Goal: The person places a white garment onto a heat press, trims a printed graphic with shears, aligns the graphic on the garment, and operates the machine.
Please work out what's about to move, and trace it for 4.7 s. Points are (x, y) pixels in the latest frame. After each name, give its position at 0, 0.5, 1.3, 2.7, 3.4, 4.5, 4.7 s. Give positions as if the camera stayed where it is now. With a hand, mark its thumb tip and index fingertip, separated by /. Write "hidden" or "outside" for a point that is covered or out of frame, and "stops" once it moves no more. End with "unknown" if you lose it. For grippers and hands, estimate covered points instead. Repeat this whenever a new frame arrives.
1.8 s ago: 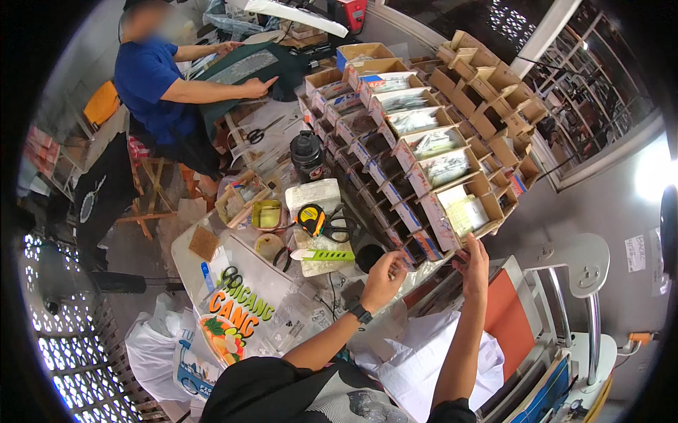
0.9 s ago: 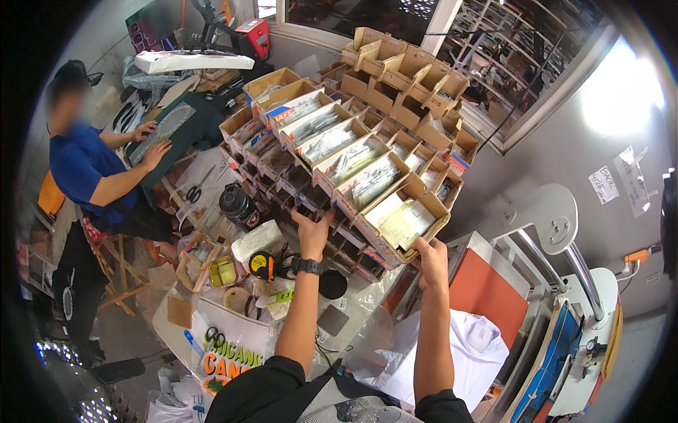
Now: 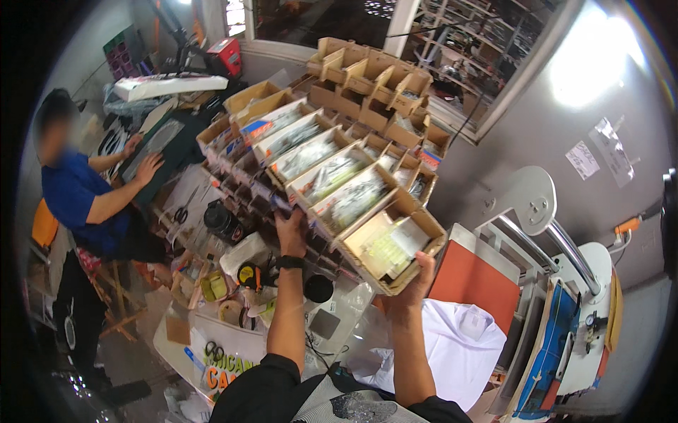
cardboard divider tray with yellow labels in its end slot: (331, 176) (384, 150) (393, 154) (358, 136) (340, 143) (246, 157) (246, 157)
cardboard divider tray with black-print labels: (288, 201) (338, 148) (344, 167) (191, 323) (194, 322) (198, 310) (200, 310)
left hand: (300, 206)/(289, 198) (354, 164)/(334, 155) (348, 192)/(339, 186) (168, 379)/(175, 364) (169, 375)/(176, 362) (195, 361)/(191, 344) (198, 362)/(191, 344)
right hand: (422, 253)/(407, 235) (492, 264)/(486, 237) (496, 269)/(489, 242) (447, 163)/(436, 154) (439, 160)/(450, 150) (359, 201)/(358, 205) (346, 209)/(353, 209)

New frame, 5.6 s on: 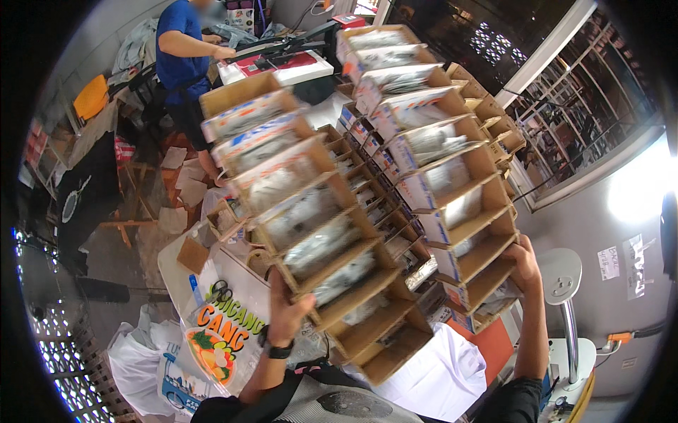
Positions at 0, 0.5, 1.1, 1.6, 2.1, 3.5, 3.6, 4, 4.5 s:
cardboard divider tray with yellow labels in its end slot: (430, 135) (430, 135) (430, 135) (430, 135) (430, 135) (461, 159) (470, 163) (423, 165) (398, 173)
cardboard divider tray with black-print labels: (307, 222) (390, 216) (350, 204) (388, 212) stops
cardboard divider tray with a green-print label: (445, 174) (498, 189) (397, 194) (386, 185) (387, 187) (404, 187) (402, 178) (317, 140) (266, 137)
left hand: (311, 297)/(288, 257) (395, 252)/(377, 234) (369, 230)/(359, 227) (389, 220)/(374, 212) (398, 221)/(371, 208) (399, 217)/(379, 192) (393, 209)/(372, 183) (267, 179)/(271, 167) (219, 179)/(230, 167)
right hand: (507, 250)/(501, 237) (543, 308)/(543, 294) (466, 264)/(460, 264) (445, 228)/(447, 226) (485, 249)/(486, 248) (481, 250)/(475, 245) (475, 263)/(470, 258) (431, 252)/(429, 249) (416, 249)/(421, 244)

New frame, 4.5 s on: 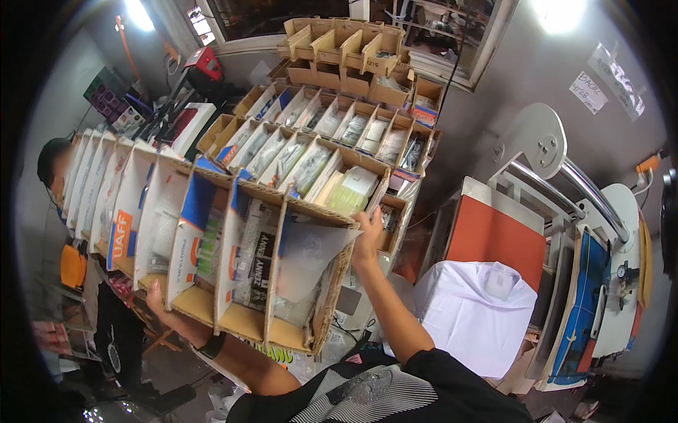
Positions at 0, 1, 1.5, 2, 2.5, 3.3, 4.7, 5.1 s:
cardboard divider tray with yellow labels in its end slot: (291, 161) (307, 183) stops
cardboard divider tray with a green-print label: (169, 222) (363, 119) (367, 115) (364, 120) stops
small printed logo transfer label: hidden hidden hidden hidden hidden (415, 253) (317, 379) (342, 356)
left hand: (148, 286)/(154, 269) (390, 142)/(374, 157) (366, 140)/(354, 122) (295, 97)/(296, 91) (300, 99)/(298, 99) (396, 258)/(399, 259) (320, 377)/(315, 372) (345, 357)/(341, 350)
right hand: (357, 215)/(365, 203) (474, 169)/(467, 168) (481, 155)/(474, 157) (528, 234)/(521, 226) (477, 326)/(474, 322) (458, 316)/(455, 309) (377, 398)/(376, 393) (399, 387)/(398, 380)

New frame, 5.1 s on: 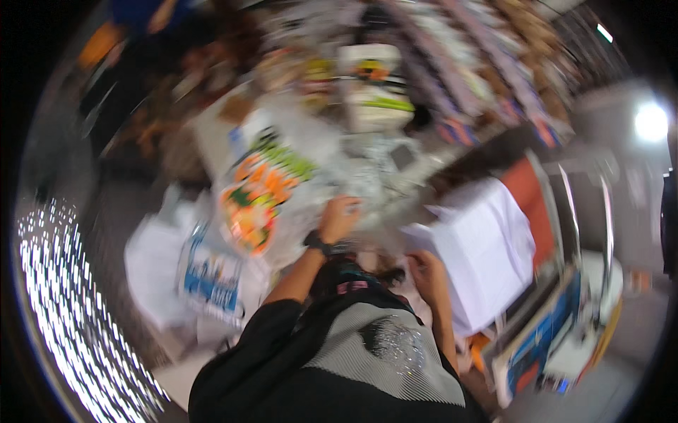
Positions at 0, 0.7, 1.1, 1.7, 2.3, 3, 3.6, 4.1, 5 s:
black-handled shears: (262, 145) (262, 145) (262, 145) (262, 145) (262, 145) (339, 261) (396, 339) (458, 351) (450, 342)
small printed logo transfer label: (353, 208) (418, 207) (435, 291) hidden hidden (335, 225) (441, 350) (508, 361) (509, 373)
left hand: (355, 210)/(356, 201) (418, 204)/(422, 199) (430, 301)/(429, 292) (266, 196)/(256, 178) (239, 175)/(237, 157) (321, 247)/(329, 213) (426, 363)/(449, 346) (496, 370)/(517, 359) (494, 383)/(521, 369)
right hand: (407, 261)/(407, 254) (464, 302)/(460, 297) (447, 332)/(444, 328) (420, 282)/(418, 278) (367, 273)/(366, 268) (396, 284)/(394, 271) (412, 372)/(419, 358) (462, 401)/(469, 372) (447, 387)/(461, 379)

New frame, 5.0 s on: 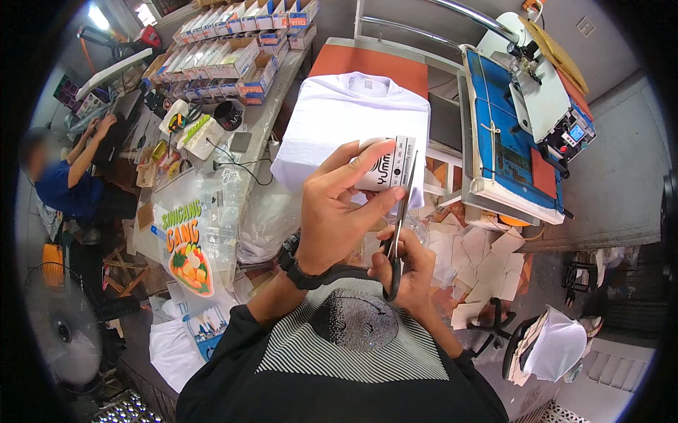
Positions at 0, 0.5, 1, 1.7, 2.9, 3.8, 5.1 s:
black-handled shears: (400, 224) (405, 231) (408, 229) (414, 222) (477, 152) (409, 233) (404, 224)
small printed logo transfer label: (386, 164) (397, 166) (405, 168) (415, 169) (412, 176) (388, 141) (397, 149)
left hand: (396, 196)/(390, 143) (404, 200)/(404, 144) (405, 201)/(408, 146) (415, 201)/(421, 149) (397, 176)/(400, 154) (397, 169)/(394, 133) (404, 179)/(401, 137)
right hand: (370, 256)/(381, 234) (374, 259)/(385, 238) (378, 258)/(389, 238) (385, 244)/(398, 225) (430, 176)/(450, 155) (373, 281)/(387, 236) (370, 266)/(389, 228)

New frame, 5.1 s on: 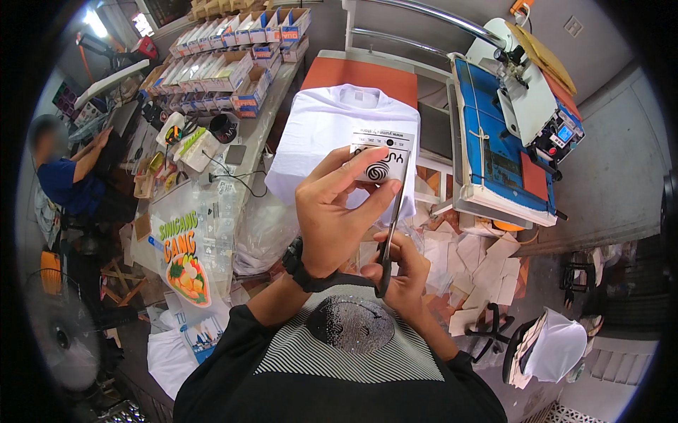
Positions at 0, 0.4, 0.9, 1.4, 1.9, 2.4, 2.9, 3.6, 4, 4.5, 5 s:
black-handled shears: (391, 231) (398, 227) (373, 232) (217, 206) (219, 196) stops
small printed logo transfer label: (381, 159) (389, 167) (310, 204) (255, 264) (288, 210) (360, 120) (361, 109) (359, 102) stops
left hand: (389, 187)/(384, 147) (395, 196)/(392, 157) (317, 212)/(304, 186) (251, 273)/(250, 271) (279, 210)/(280, 201) (337, 123)/(336, 115) (348, 119)/(348, 110) stops
right hand: (359, 272)/(378, 235) (362, 261)/(384, 227) (369, 246)/(378, 230) (228, 213)/(232, 211) (295, 210)/(298, 210) (367, 123)/(368, 127) (370, 110)/(372, 113) (365, 120)/(368, 112) stops

